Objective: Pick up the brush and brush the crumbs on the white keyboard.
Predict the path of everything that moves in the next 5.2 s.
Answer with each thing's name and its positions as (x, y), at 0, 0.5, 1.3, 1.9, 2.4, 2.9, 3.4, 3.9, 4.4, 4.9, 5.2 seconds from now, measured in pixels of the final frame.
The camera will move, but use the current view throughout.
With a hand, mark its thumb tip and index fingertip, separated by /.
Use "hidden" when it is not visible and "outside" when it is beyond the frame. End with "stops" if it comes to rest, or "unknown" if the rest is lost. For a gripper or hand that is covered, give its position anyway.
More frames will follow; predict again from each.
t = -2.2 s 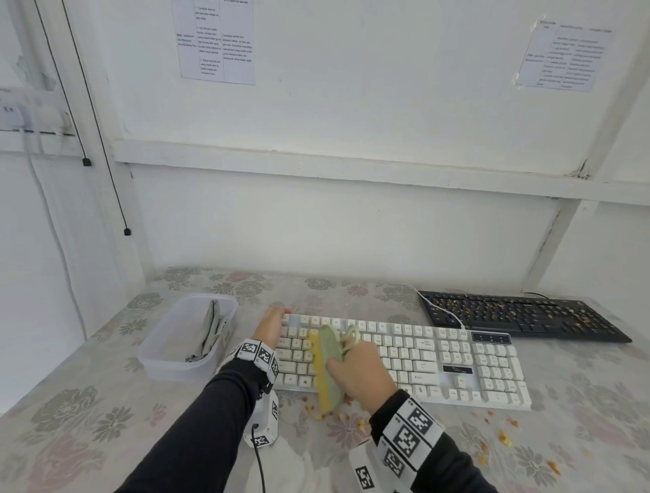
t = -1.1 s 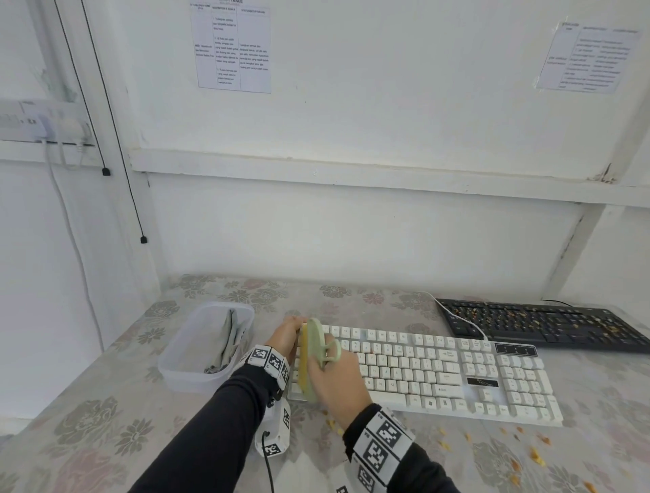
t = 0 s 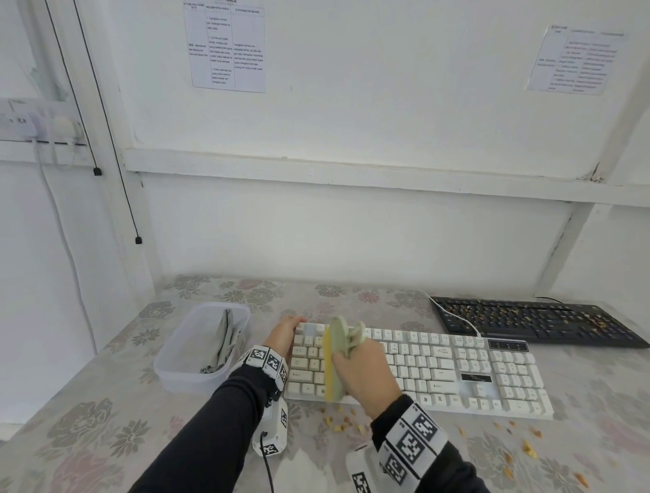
green brush with yellow bristles: (335, 358) (365, 341) (389, 373) (391, 328) (391, 339) (407, 359) (415, 371) (430, 386) (432, 378) (427, 366) (398, 378)
right hand: (339, 345)/(336, 359) (369, 335)/(368, 344) (394, 352)/(399, 364) (395, 326)/(392, 331) (394, 340)/(389, 327) (412, 357)/(408, 352) (421, 369)/(429, 382) (434, 375)/(437, 383) (439, 373)/(448, 385) (437, 365)/(433, 359) (411, 377)/(408, 370)

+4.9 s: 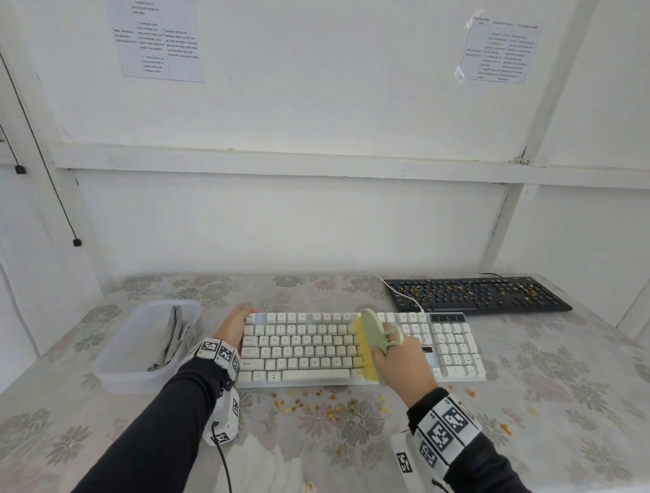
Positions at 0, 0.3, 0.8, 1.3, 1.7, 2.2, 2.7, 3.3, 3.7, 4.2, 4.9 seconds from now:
green brush with yellow bristles: (370, 343) (342, 356) (318, 353) (381, 354) (334, 359) (424, 363) (460, 366) (478, 362) (486, 360) (496, 353) (486, 333)
right hand: (378, 341)/(376, 335) (354, 353)/(352, 348) (331, 351)/(329, 347) (396, 342)/(386, 333) (345, 358)/(342, 354) (438, 356)/(424, 355) (476, 353)/(465, 349) (494, 348)/(479, 344) (503, 341)/(486, 345) (513, 328)/(508, 334) (490, 315)/(497, 324)

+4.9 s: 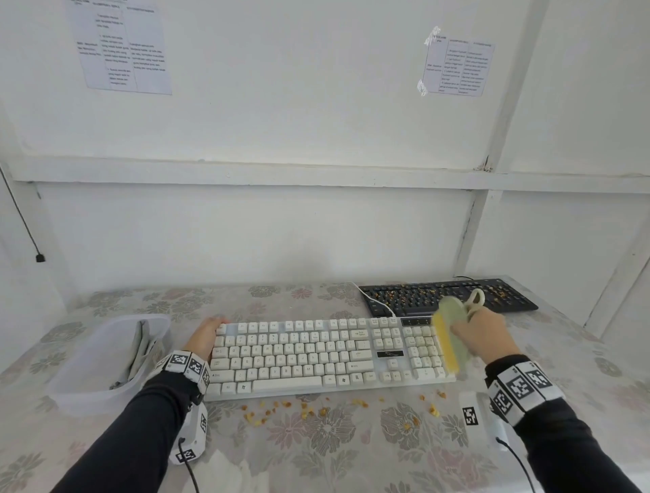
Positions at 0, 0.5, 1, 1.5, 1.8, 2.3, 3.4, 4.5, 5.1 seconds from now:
green brush with yellow bristles: (451, 333) (460, 358) (460, 348) (438, 337) (445, 314) (445, 342) (430, 367) (403, 336) (403, 316)
right hand: (454, 316)/(461, 325) (465, 344)/(469, 340) (468, 340)/(471, 332) (445, 335)/(444, 324) (453, 309)/(451, 305) (451, 330)/(452, 328) (433, 346)/(437, 350) (410, 332)/(414, 344) (409, 314)/(410, 304)

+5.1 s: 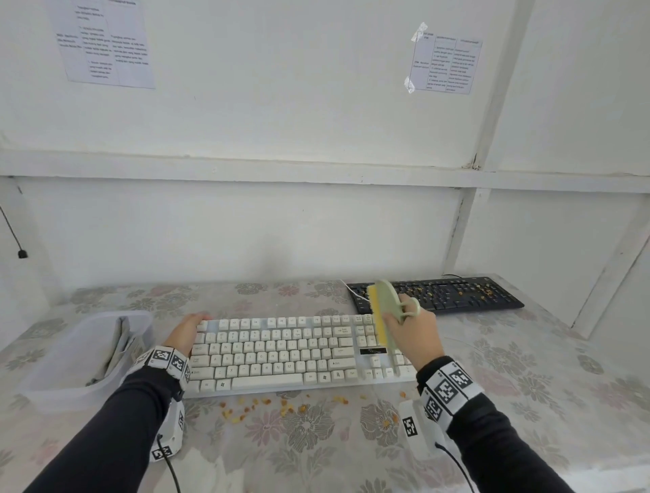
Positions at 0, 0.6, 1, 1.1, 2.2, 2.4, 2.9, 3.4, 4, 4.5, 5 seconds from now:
green brush with yellow bristles: (384, 313) (395, 315) (402, 361) (401, 344) (370, 349) (357, 321) (370, 317) (371, 314) (383, 316) (389, 325) (394, 346)
right hand: (390, 311)/(391, 301) (402, 315)/(402, 307) (406, 341)/(412, 350) (408, 332)/(410, 332) (376, 330)/(379, 334) (364, 321)/(360, 316) (377, 317)/(374, 311) (379, 315)/(378, 314) (390, 314)/(393, 315) (391, 321)/(397, 320) (397, 336)/(403, 333)

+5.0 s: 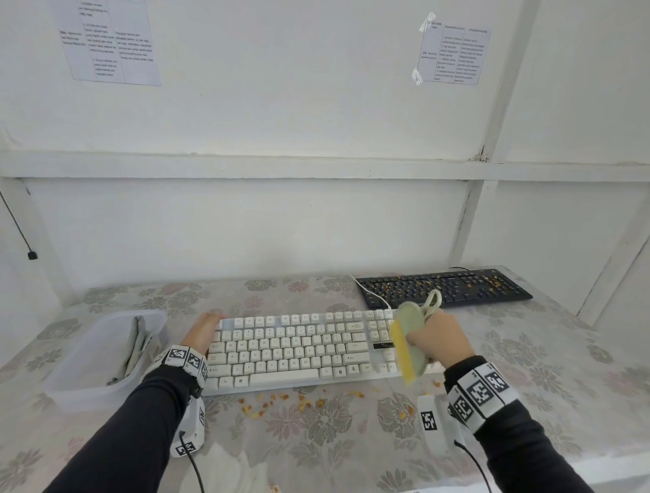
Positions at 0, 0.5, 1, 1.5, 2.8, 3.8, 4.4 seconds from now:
green brush with yellow bristles: (408, 341) (414, 360) (362, 334) (348, 322) (234, 328) (261, 317) (254, 306)
right hand: (412, 331)/(417, 327) (414, 342)/(420, 343) (367, 330)/(372, 339) (352, 320)/(354, 328) (253, 328)/(251, 333) (276, 303)/(273, 313) (266, 290)/(266, 301)

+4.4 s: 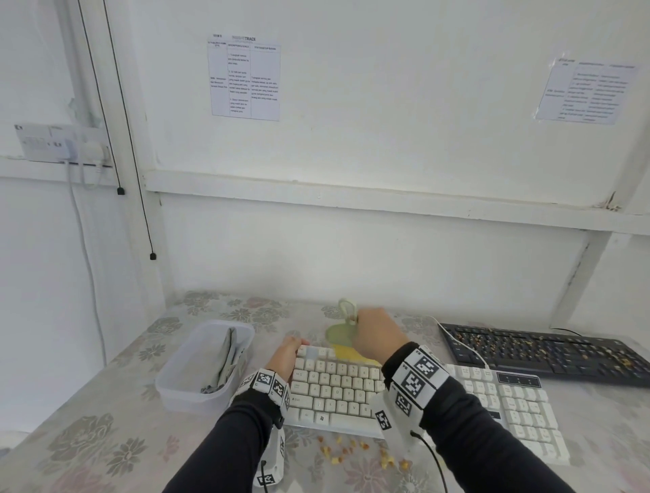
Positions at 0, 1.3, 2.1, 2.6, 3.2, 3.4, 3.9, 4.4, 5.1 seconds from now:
green brush with yellow bristles: (346, 342) (424, 345) (492, 339) (315, 357) (394, 374) (426, 378) (512, 389) (448, 372) (482, 357)
right hand: (359, 326)/(360, 339) (432, 337)/(430, 318) (505, 331)/(498, 318) (326, 354)/(331, 358) (408, 366)/(403, 360) (443, 372)/(435, 362) (535, 388)/(517, 370) (462, 372)/(456, 367) (491, 357)/(489, 354)

